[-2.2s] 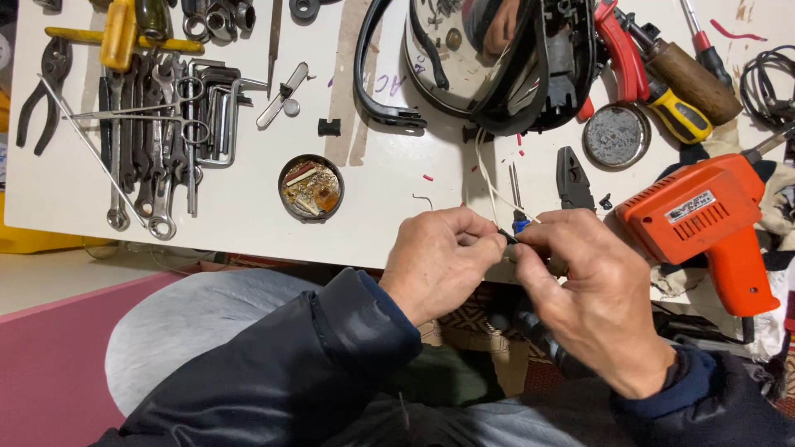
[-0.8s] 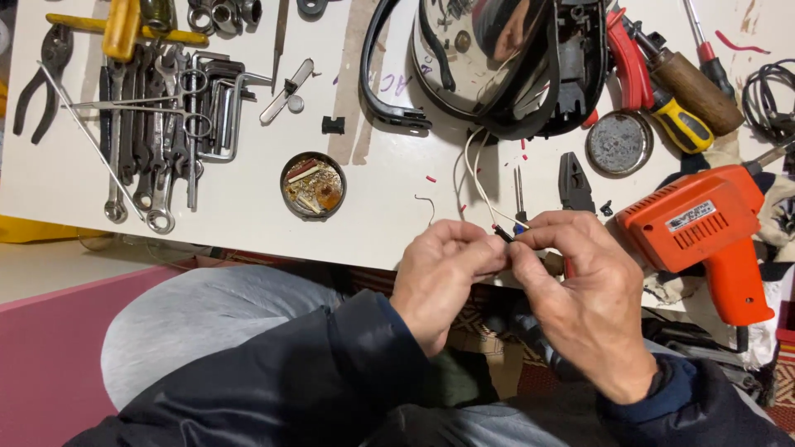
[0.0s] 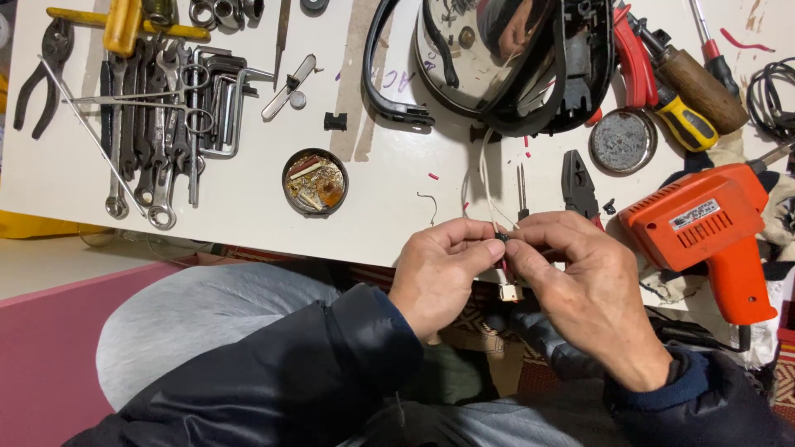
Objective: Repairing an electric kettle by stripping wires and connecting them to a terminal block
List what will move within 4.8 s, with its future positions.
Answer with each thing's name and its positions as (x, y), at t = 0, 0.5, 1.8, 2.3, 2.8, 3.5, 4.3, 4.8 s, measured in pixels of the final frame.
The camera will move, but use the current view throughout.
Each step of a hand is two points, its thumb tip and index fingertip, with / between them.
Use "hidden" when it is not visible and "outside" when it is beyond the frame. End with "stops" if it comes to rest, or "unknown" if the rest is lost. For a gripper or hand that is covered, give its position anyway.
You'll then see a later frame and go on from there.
black electrical tape piece: (502, 236) (506, 243) (509, 240) (515, 240) (519, 245) (505, 246) (494, 228) (503, 246)
white and red switch with red leads: (508, 292) (499, 297) (483, 282) (483, 284) (465, 278) hidden hidden hidden
white kettle wires: (486, 186) (494, 189) (507, 185) (504, 184) (507, 186) (498, 184) (481, 180) (482, 184)
left hand: (500, 245)/(500, 239) (500, 251)/(509, 239) (501, 245)/(502, 238) (509, 243)/(505, 235) (510, 248)/(510, 233) (509, 277)/(508, 249) (496, 245)/(504, 221) (494, 228)/(499, 249)
right hand: (514, 249)/(510, 246) (518, 255)/(517, 257) (516, 254)/(513, 257) (528, 257)/(522, 254) (535, 259)/(529, 256) (521, 256)/(518, 247) (497, 265)/(506, 227) (508, 264)/(504, 237)

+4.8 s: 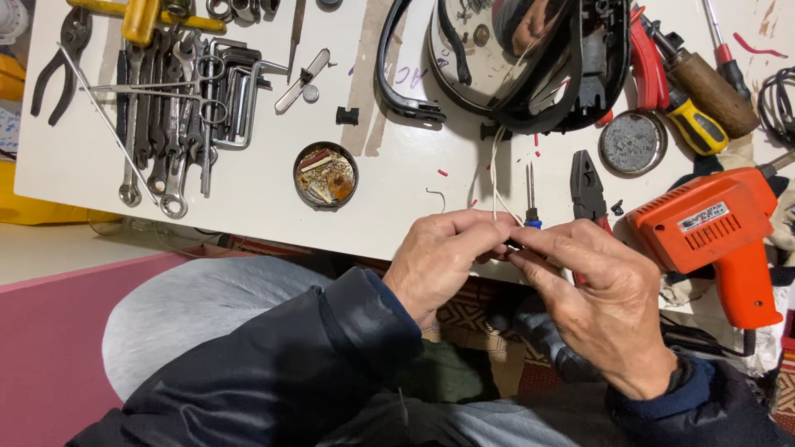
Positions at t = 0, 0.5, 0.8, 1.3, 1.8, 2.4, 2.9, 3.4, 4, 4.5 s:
black electrical tape piece: (513, 243) (516, 241) (510, 245) (513, 234) (522, 250) (509, 241) (522, 247) (519, 241) (532, 235) (534, 240)
white and red switch with red leads: hidden hidden hidden hidden (548, 296) (541, 294) (519, 300) (504, 287) (496, 282) (486, 266)
white kettle wires: (494, 181) (507, 184) (512, 187) (514, 180) (513, 186) (510, 189) (527, 191) (517, 187) (511, 177) (492, 175)
left hand: (505, 225)/(509, 247) (507, 239)/(524, 224) (493, 241)/(512, 216) (503, 222)/(505, 215) (516, 243)/(514, 243) (532, 259)/(533, 233) (526, 266)/(517, 253) (519, 255)/(522, 240) (519, 235)/(519, 231) (507, 230)/(512, 216)
right hand: (518, 262)/(515, 234) (530, 257)/(528, 249) (521, 257)/(516, 253) (518, 260)/(519, 256) (528, 243)/(512, 243) (525, 248)/(514, 236) (535, 241)/(531, 244) (542, 250)/(534, 246) (554, 242)/(548, 242) (564, 250)/(558, 250)

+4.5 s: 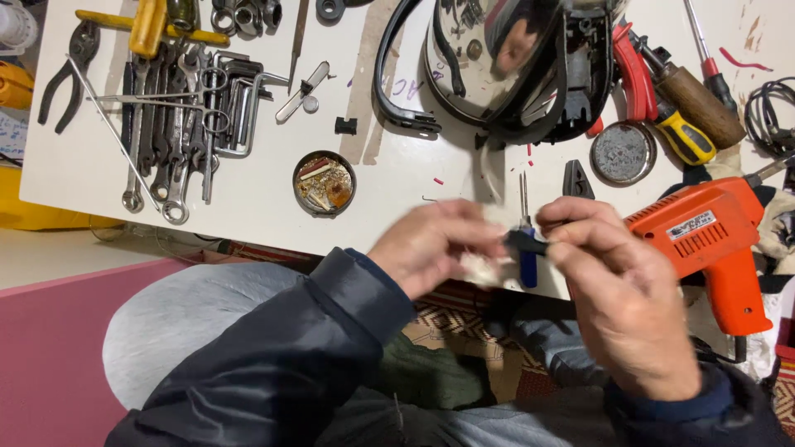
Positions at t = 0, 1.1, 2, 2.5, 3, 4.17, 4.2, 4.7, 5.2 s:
black electrical tape piece: (525, 243) (523, 250) (492, 219) (502, 219) (487, 226) (470, 214) (470, 211) (476, 218) (488, 232)
white and red switch with red leads: (479, 269) (482, 289) (462, 271) (469, 277) (470, 279) (444, 257) (445, 256) (445, 259) hidden
white kettle wires: (486, 180) (493, 190) (507, 183) (512, 192) hidden (504, 190) (507, 192) (506, 187) (517, 191)
left hand: (499, 234)/(505, 220) (506, 253)/(503, 243) (483, 234)/(488, 228) (491, 239)/(497, 228) (483, 235)/(488, 231) (476, 226)/(480, 241) (474, 225)/(477, 242) (466, 210)/(471, 210) (477, 231)/(489, 226)
right hand: (554, 253)/(548, 253) (549, 249)/(544, 261) (525, 228)/(540, 186) (499, 242)/(504, 234) (491, 230)/(521, 232) (487, 246)/(471, 209) (487, 244)/(471, 208) (480, 231)/(482, 219) (487, 245)/(487, 240)

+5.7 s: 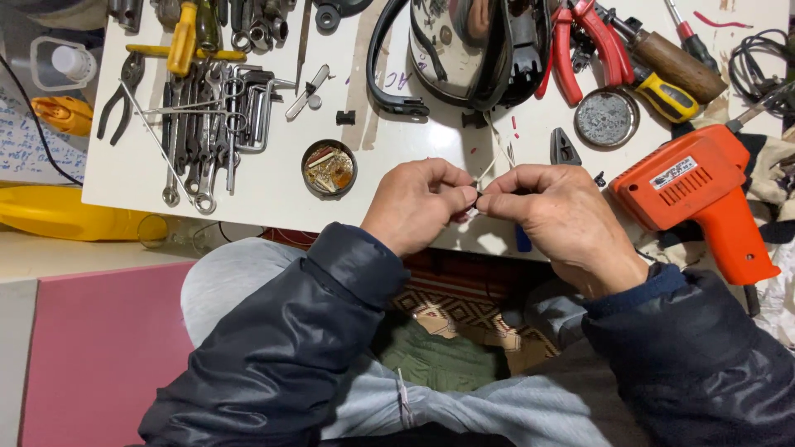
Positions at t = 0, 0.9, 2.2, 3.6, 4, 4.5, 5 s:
black electrical tape piece: (478, 197) (488, 208) (509, 198) (497, 203) (497, 203) (498, 204) (511, 200)
white kettle wires: (496, 149) (494, 157) (472, 157) (460, 156) (475, 154) stops
left hand: (468, 195)/(470, 188) (486, 212)/(487, 198) (501, 204)/(510, 187) (490, 198)/(484, 198) (497, 208)/(508, 189) (492, 208)/(500, 199) (504, 199)/(496, 201)
right hand: (481, 203)/(483, 197) (501, 212)/(498, 211) (516, 205)/(517, 197) (512, 208)/(501, 197) (507, 211)/(501, 203) (506, 222)/(509, 189) (518, 211)/(522, 183)

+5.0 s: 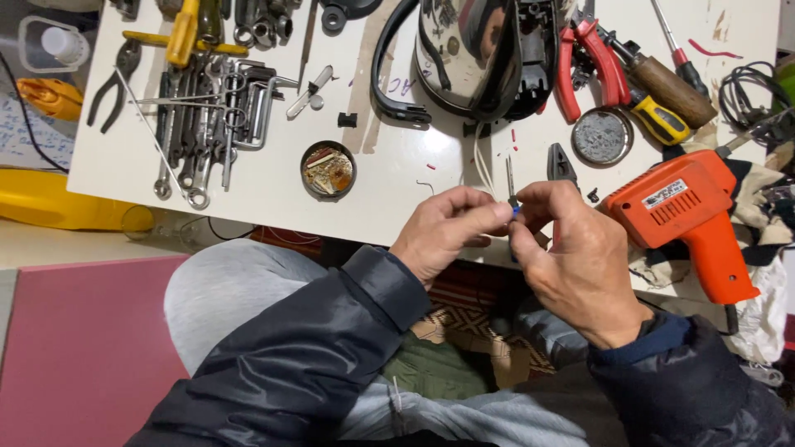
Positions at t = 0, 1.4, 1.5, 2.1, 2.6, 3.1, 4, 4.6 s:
black electrical tape piece: (512, 214) (491, 226) (488, 222) (489, 223) (486, 233) (500, 230) (505, 232) hidden
white and red switch with red leads: hidden (485, 262) (480, 258) (464, 255) (466, 254) (468, 253) (479, 257) (481, 260)
white kettle wires: (479, 164) (488, 173) (487, 171) (484, 176) (490, 180) (501, 178) (495, 171) (492, 175)
left hand: (505, 212)/(496, 213) (483, 227)/(482, 229) (484, 228)/(480, 229) (482, 223)/(488, 226) (480, 220)/(482, 227) (497, 223)/(499, 236) (498, 232)/(503, 214) (501, 237)/(499, 222)
right hand: (518, 224)/(524, 197) (500, 216)/(501, 185) (495, 213)/(499, 184) (492, 231)/(501, 188) (490, 233)/(505, 203) (503, 234)/(514, 205) (514, 235)/(517, 203) (504, 220)/(508, 202)

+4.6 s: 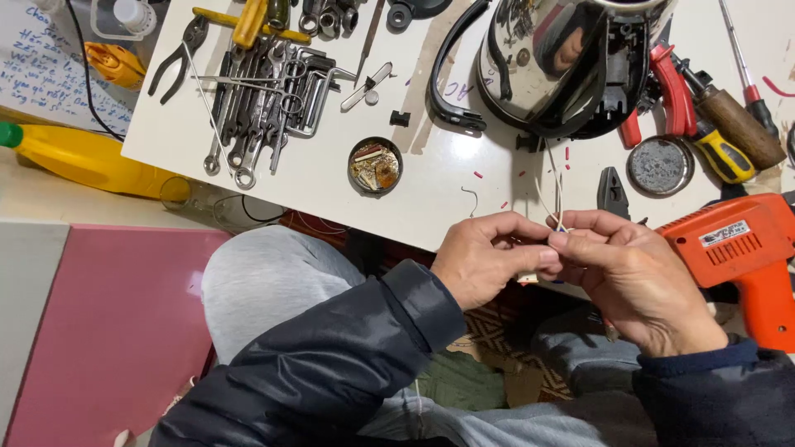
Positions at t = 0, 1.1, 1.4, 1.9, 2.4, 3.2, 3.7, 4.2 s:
black electrical tape piece: hidden (550, 242) (537, 245) (546, 245) (513, 228) (496, 145) stops
white and red switch with red leads: (527, 277) (556, 286) (554, 286) (555, 288) (557, 290) (549, 280) (552, 280) (514, 277)
white kettle wires: (550, 192) (538, 195) (535, 196) (537, 197) (537, 197) (532, 189) (532, 187) (522, 186)
left hand: (553, 256)/(550, 241) (541, 243)/(541, 245) (528, 244)/(531, 246) (540, 241)/(538, 242) (498, 219)/(510, 217) (529, 234)/(534, 233) (532, 233)/(542, 230) (523, 226)/(523, 230)
right hand: (557, 240)/(561, 222) (555, 258)/(559, 226) (542, 257)/(554, 234) (547, 257)/(560, 229) (546, 263)/(553, 232) (538, 254)/(544, 229) (541, 252)/(544, 225) (552, 235)/(542, 226)

